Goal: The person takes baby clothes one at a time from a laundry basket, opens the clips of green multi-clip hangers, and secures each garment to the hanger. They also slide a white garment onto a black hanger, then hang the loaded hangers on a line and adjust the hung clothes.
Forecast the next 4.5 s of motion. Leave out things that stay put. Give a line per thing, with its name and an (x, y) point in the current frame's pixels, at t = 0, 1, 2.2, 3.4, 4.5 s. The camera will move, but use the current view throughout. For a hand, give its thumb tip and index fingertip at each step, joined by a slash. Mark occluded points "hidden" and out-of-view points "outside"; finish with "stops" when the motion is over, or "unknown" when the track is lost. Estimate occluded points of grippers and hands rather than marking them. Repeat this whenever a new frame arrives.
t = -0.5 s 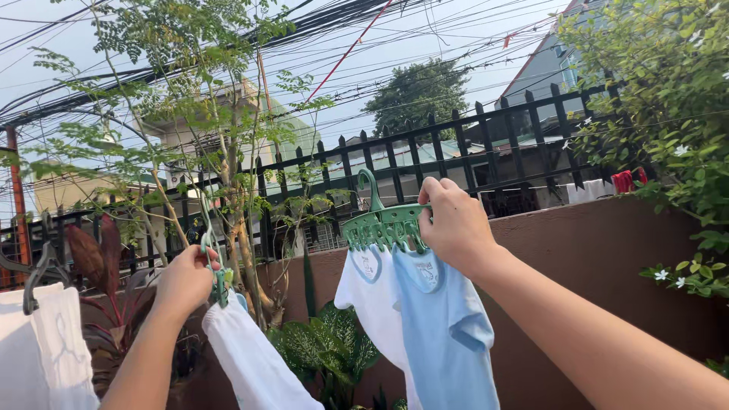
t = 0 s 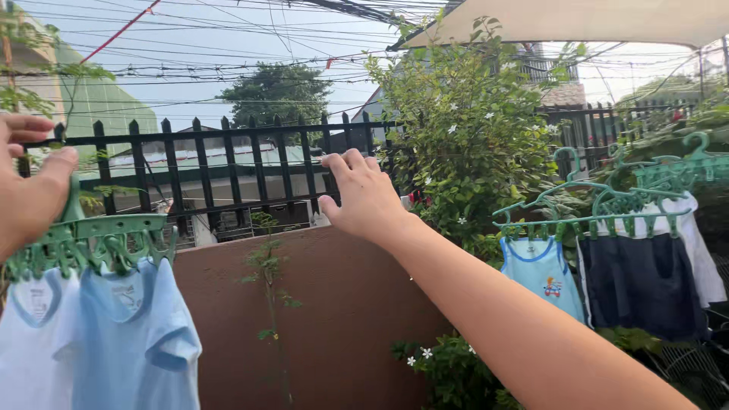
green clip hanger with dark shorts and blue tank top: (592, 251) (594, 244) (479, 270) (269, 326) (322, 327)
green clip hanger with white patterned baby clothes: (681, 194) (702, 187) (589, 224) (431, 260) (422, 273)
left hand: (129, 150)/(105, 126) (595, 200)/(597, 189) (452, 217)/(435, 223) (236, 292)/(195, 262) (251, 308)/(248, 288)
right hand: (325, 202)/(329, 162) (726, 187)/outside (598, 190)/(586, 187) (423, 225)/(417, 219) (425, 235)/(418, 214)

